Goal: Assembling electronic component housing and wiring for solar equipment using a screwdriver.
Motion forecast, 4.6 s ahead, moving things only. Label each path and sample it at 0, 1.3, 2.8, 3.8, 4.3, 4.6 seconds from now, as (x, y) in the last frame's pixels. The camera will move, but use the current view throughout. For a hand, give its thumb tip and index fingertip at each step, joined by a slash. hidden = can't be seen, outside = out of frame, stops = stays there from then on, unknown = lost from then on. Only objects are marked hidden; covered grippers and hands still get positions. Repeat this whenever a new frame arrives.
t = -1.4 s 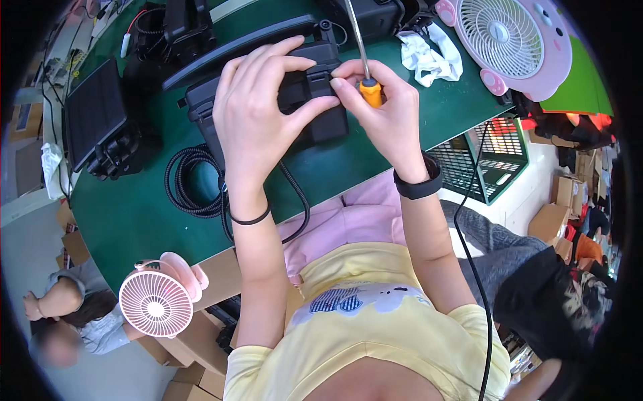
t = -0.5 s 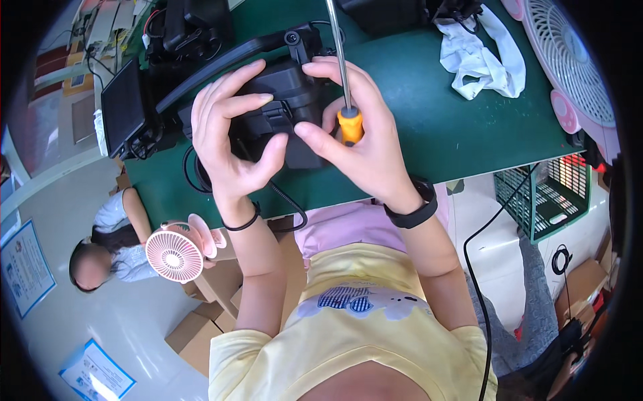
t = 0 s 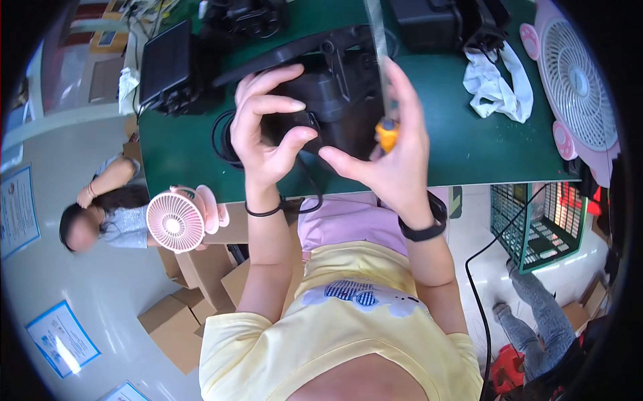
orange-handled screwdriver: (386, 115) (316, 147) (281, 157) (278, 154) (276, 155) (281, 148)
black solar housing with cable: (327, 95) (273, 127) (263, 129) (258, 126) (256, 127) (261, 122)
left hand: (323, 132)/(295, 103) (259, 158)/(247, 145) (242, 168)/(240, 167) (245, 165)/(232, 166) (243, 164)/(227, 163) (247, 160)/(235, 159)
right hand: (329, 149)/(382, 60) (288, 168)/(267, 104) (277, 180)/(243, 125) (275, 174)/(237, 122) (275, 175)/(235, 124) (275, 170)/(240, 113)

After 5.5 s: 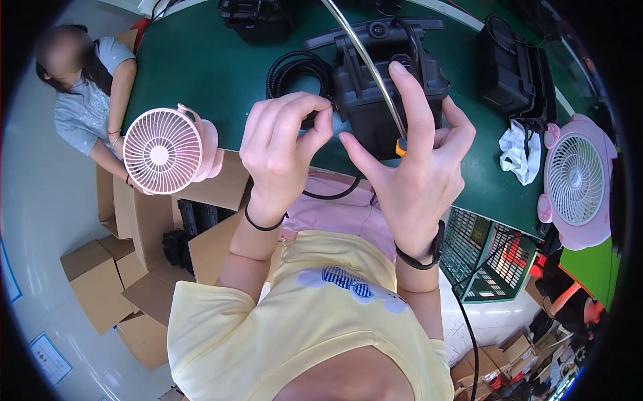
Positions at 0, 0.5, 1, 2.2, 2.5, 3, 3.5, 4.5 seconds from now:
orange-handled screwdriver: (399, 122) (393, 122) (409, 117) (403, 120) (400, 121) (395, 122) (410, 119) (493, 138)
black solar housing with cable: (386, 86) (382, 86) (390, 82) (387, 83) (386, 83) (384, 84) (393, 83) (421, 85)
left hand: (322, 111)/(320, 103) (314, 105)/(315, 98) (323, 122)/(318, 117) (326, 112)/(327, 106) (326, 107)/(316, 91) (327, 104)/(328, 107) (338, 101)/(351, 103) (354, 117)/(349, 96)
right hand: (357, 140)/(397, 69) (355, 139)/(387, 69) (362, 129)/(409, 62) (357, 132)/(400, 65) unknown

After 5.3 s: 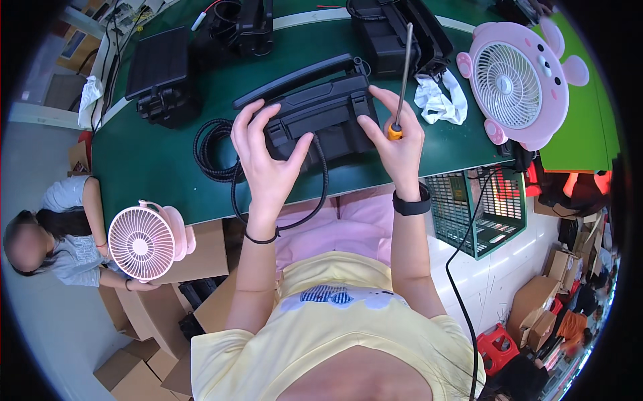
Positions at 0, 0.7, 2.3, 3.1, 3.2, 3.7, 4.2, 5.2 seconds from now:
orange-handled screwdriver: (398, 115) (406, 122) (350, 129) (343, 142) (342, 143) (331, 147) (331, 148) (402, 95)
black solar housing with cable: (316, 112) (309, 107) (310, 78) (310, 80) (311, 79) (309, 79) (304, 77) (321, 121)
left hand: (307, 135)/(277, 106) (298, 119)/(278, 98) (281, 78)/(259, 58) (282, 80)/(262, 68) (281, 82)/(264, 71) (274, 86)/(264, 81) (270, 90)/(260, 88) (283, 133)/(262, 117)
right hand: (362, 117)/(373, 91) (378, 118)/(387, 105) (364, 165)/(361, 136) (353, 177)/(354, 146) (352, 177)/(352, 146) (342, 178)/(342, 146) (343, 178)/(345, 144) (383, 84)/(386, 72)

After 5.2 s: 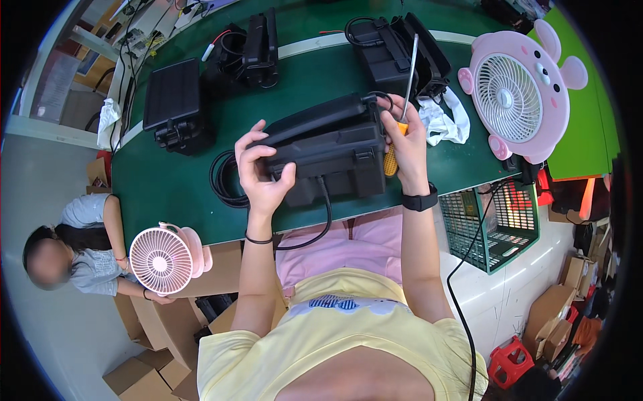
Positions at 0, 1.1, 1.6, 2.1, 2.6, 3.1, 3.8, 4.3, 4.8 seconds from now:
orange-handled screwdriver: (403, 120) (398, 157) (363, 179) (387, 161) (357, 149) (353, 149) (353, 152) (378, 157) (386, 155)
black solar housing with cable: (323, 152) (316, 170) (274, 180) (178, 215) (71, 185) (124, 152) (117, 184) stops
black solar housing with cable: (177, 106) (177, 106) (177, 106) (177, 106) (177, 106) (177, 106) (180, 105) (262, 132) (305, 135)
left hand: (291, 163)/(270, 149) (256, 220)/(257, 204) (314, 214)/(266, 193) (239, 210)/(180, 226) (125, 146)/(84, 196) (165, 147)/(127, 143) (170, 135)/(186, 129) (332, 208)/(318, 178) (273, 164)/(263, 147)
right hand: (383, 111)/(387, 98) (375, 148)/(381, 146) (306, 206)/(327, 195) (360, 150)/(368, 152) (336, 145)/(339, 146) (332, 147)/(336, 147) (332, 148)/(336, 150) (362, 150)/(363, 152) (368, 145)/(374, 146)

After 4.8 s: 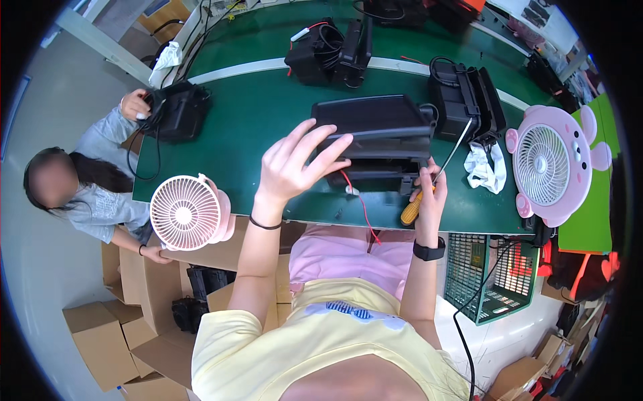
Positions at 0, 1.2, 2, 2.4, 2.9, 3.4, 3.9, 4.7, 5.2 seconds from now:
orange-handled screwdriver: (433, 182) (430, 210) (433, 212) (457, 178) (456, 141) (448, 149) (452, 156) (436, 177) (436, 196)
black solar housing with cable: (374, 140) (371, 164) (375, 166) (379, 169) (379, 167) (375, 136) (375, 143) (371, 148) (378, 149)
left hand: (343, 156)/(347, 136) (324, 213)/(342, 207) (345, 187)/(354, 170) (368, 224)/(390, 209) (362, 226)/(383, 208) (367, 190)/(367, 163) (351, 177)/(337, 156) (351, 172)/(334, 148) (356, 161)/(343, 154)
right hand: (420, 169)/(424, 171) (412, 201)/(423, 195) (412, 204)/(425, 200) (434, 166)/(444, 161) (430, 135)/(445, 134) (428, 139)/(437, 138) (433, 147)/(437, 144) (416, 167)/(417, 168) (423, 183)/(421, 176)

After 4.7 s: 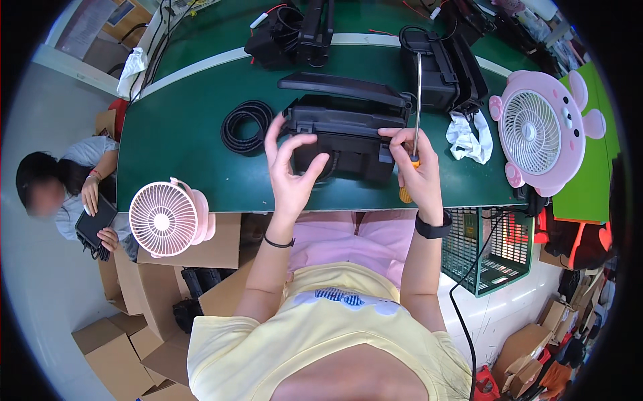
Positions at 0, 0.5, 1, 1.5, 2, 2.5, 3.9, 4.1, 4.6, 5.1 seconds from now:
orange-handled screwdriver: (415, 152) (418, 173) (419, 166) (425, 145) (416, 129) (376, 165) (360, 187) (355, 183) (356, 201) (349, 196)
black solar housing with cable: (342, 128) (349, 129) (350, 128) (348, 127) (342, 121) (333, 117) (330, 121) (326, 117) stops
left hand: (325, 156)/(303, 133) (328, 143)/(313, 138) (332, 144)/(315, 138) (313, 129)/(290, 101) (317, 127)/(285, 104) (307, 132)/(275, 110) (314, 152)/(271, 126) (311, 152)/(269, 124) (296, 143)/(273, 110) (298, 147)/(276, 114)
right hand: (393, 144)/(394, 145) (402, 160)/(399, 152) (400, 162)/(395, 146) (392, 136)/(410, 127) (398, 123)/(408, 107) (392, 191)/(386, 163) (371, 213)/(368, 179) (369, 206)/(365, 174) (355, 196)/(336, 182) (352, 204)/(340, 180)

